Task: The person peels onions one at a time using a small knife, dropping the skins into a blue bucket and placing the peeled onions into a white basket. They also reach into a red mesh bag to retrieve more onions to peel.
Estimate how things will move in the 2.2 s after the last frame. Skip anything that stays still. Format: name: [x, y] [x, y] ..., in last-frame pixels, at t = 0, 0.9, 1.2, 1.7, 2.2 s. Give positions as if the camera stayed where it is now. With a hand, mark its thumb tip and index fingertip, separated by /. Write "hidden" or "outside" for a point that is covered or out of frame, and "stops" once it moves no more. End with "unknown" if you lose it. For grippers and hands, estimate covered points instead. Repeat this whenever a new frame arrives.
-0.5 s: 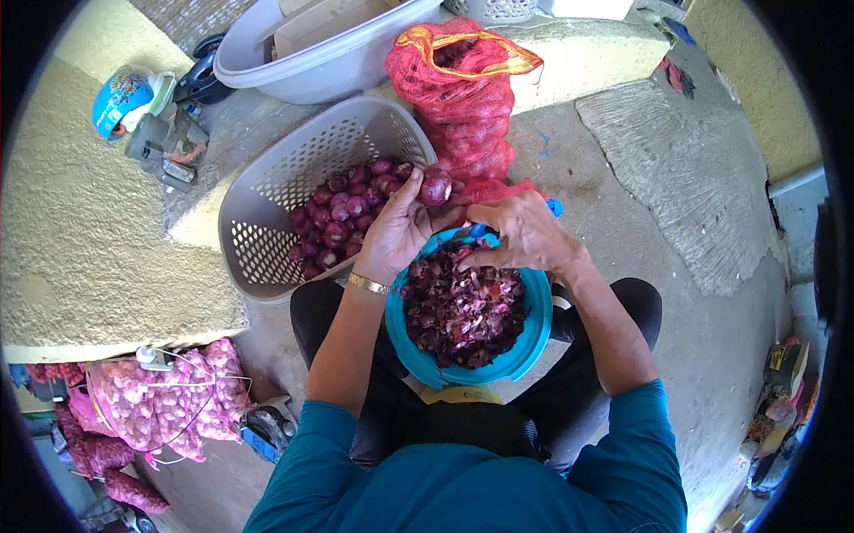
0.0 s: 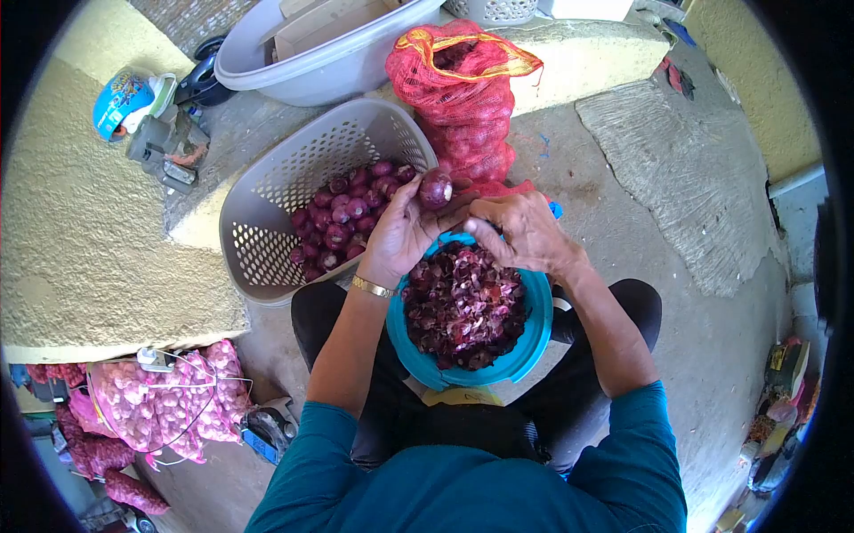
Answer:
red onion: [435, 189] [449, 194] stops
small blue-handled knife: [514, 211] [482, 196] [482, 195] [476, 200] [485, 194]
right hand: [460, 254]/[481, 223] [460, 208]/[487, 200] [461, 210]/[487, 201] [457, 213]/[475, 198] [463, 205]/[492, 197]

